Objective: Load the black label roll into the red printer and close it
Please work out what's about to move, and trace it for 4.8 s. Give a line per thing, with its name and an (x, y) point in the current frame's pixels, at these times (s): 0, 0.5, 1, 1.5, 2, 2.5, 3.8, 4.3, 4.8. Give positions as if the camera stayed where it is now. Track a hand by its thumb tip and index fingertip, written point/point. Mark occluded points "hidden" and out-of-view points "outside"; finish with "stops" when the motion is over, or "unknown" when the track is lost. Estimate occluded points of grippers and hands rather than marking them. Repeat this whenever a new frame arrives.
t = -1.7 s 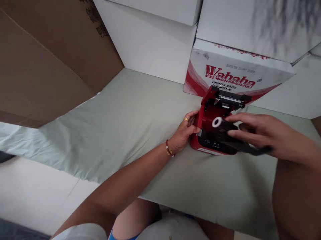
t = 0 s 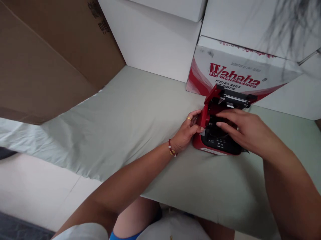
red printer with black lid: (217, 131) (219, 126) (221, 127) (223, 129) (220, 128) (218, 128) (220, 130) (221, 129) (223, 127)
black label roll: (219, 125) (219, 127) (219, 127) (219, 127) (219, 127) (219, 127) (268, 155) (282, 154) (282, 154)
black label roll: (246, 146) (246, 146) (246, 146) (246, 146) (246, 146) (246, 146) (246, 146) (247, 143) (246, 131)
left hand: (205, 128)/(203, 112) (214, 158)/(225, 152) (213, 155)/(227, 155) (203, 134)/(215, 120) (202, 129)/(197, 106) (205, 133)/(201, 104) (199, 120)/(199, 116) (212, 144)/(210, 124) (214, 162)/(217, 137)
right hand: (218, 124)/(212, 118) (241, 154)/(230, 141) (260, 113)/(232, 110) (237, 141)/(225, 132) (234, 164)/(222, 147) (235, 163)/(224, 154) (271, 150)/(273, 152) (241, 140)/(241, 137) (235, 133)/(229, 124)

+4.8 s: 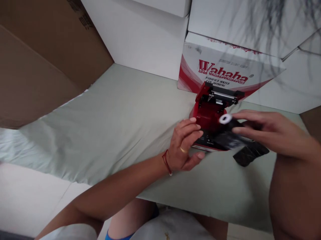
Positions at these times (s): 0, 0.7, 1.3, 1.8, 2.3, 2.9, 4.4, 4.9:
black label roll: (231, 127) (206, 123) (206, 123) (206, 123) (206, 123) (206, 123) (243, 136) (230, 159)
left hand: (202, 158)/(205, 134) (207, 155)/(217, 151) (210, 152)/(215, 150) (208, 153)/(215, 152) (191, 126)/(189, 110) (193, 128)/(189, 104) (192, 127)/(192, 109) (205, 163)/(213, 164)
right hand: (223, 129)/(218, 121) (217, 114)/(212, 110) (234, 132)/(223, 122) (224, 138)/(218, 129) (226, 156)/(214, 144) (222, 138)/(213, 136) (242, 131)/(238, 130) (256, 147)/(259, 144)

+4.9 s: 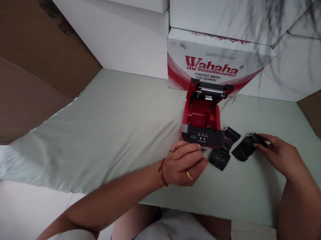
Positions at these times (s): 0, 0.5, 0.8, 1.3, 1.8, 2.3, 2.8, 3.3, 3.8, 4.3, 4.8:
black label roll: (249, 145) (221, 130) (200, 118) (198, 120) (199, 122) (199, 122) (199, 122) (199, 122) (199, 122) (200, 118) (247, 149)
left hand: (199, 162)/(206, 163) (199, 163)/(205, 163) (202, 162)/(214, 155) (200, 151)/(209, 142) (205, 156)/(219, 151) (206, 156)/(218, 152) (182, 127)/(175, 107) (187, 127)/(181, 103) (180, 117)/(178, 112) (162, 115)/(162, 111) (167, 113)/(167, 111)

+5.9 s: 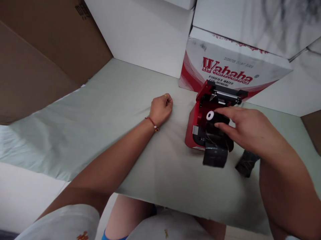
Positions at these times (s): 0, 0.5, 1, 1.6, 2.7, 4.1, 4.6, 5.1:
black label roll: (247, 162) (247, 162) (247, 162) (247, 162) (247, 162) (247, 162) (250, 156) (251, 135)
black label roll: (217, 123) (208, 119) (206, 122) hidden hidden (246, 144) (255, 132) (255, 132)
left hand: (169, 105)/(171, 106) (169, 105)/(172, 106) (211, 149)/(216, 143) (208, 150)/(218, 152) (197, 130)/(190, 97) (193, 116)/(190, 110) (196, 125)/(193, 108) (196, 124)/(193, 109)
right hand: (216, 122)/(211, 115) (207, 119)/(203, 114) (222, 161)/(211, 146) (250, 112)/(226, 106) (226, 158)/(214, 145) (239, 139)/(235, 139) (257, 154)/(258, 148) (232, 132)/(225, 124)

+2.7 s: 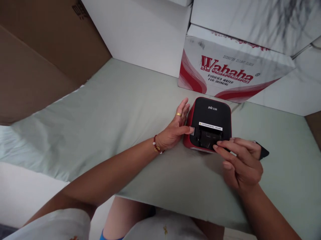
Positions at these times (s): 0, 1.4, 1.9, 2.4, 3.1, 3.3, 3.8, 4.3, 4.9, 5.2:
black label roll: (263, 151) (263, 151) (251, 158) (249, 137) (207, 119) (202, 126) (206, 125) stops
black label roll: hidden (245, 146) (254, 134) stops
left hand: (195, 131)/(188, 97) (191, 116)/(189, 110) (194, 125)/(192, 108) (194, 125)/(192, 109) (194, 124)/(193, 109) (193, 124)/(191, 109) (206, 148)/(215, 148) (206, 147)/(214, 149) (198, 138)/(201, 120) (194, 128)/(189, 99)
right hand: (224, 160)/(212, 146) (239, 140)/(235, 140) (259, 155)/(259, 149) (231, 133)/(225, 124) (208, 117)/(206, 108) (211, 127)/(205, 121) (239, 141)/(232, 129) (258, 109)/(222, 107) (225, 143)/(215, 126) (225, 166)/(211, 147)

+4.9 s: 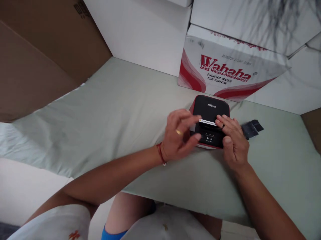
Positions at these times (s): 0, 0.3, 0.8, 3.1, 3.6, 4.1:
black label roll: (250, 130) (250, 130) (250, 130) hidden (210, 122) (207, 115)
left hand: (197, 135)/(200, 118) (193, 126)/(189, 98) (194, 126)/(191, 99) (190, 114)/(190, 110) stops
right hand: (223, 139)/(213, 124) (223, 161)/(210, 143) (224, 137)/(211, 132) unknown

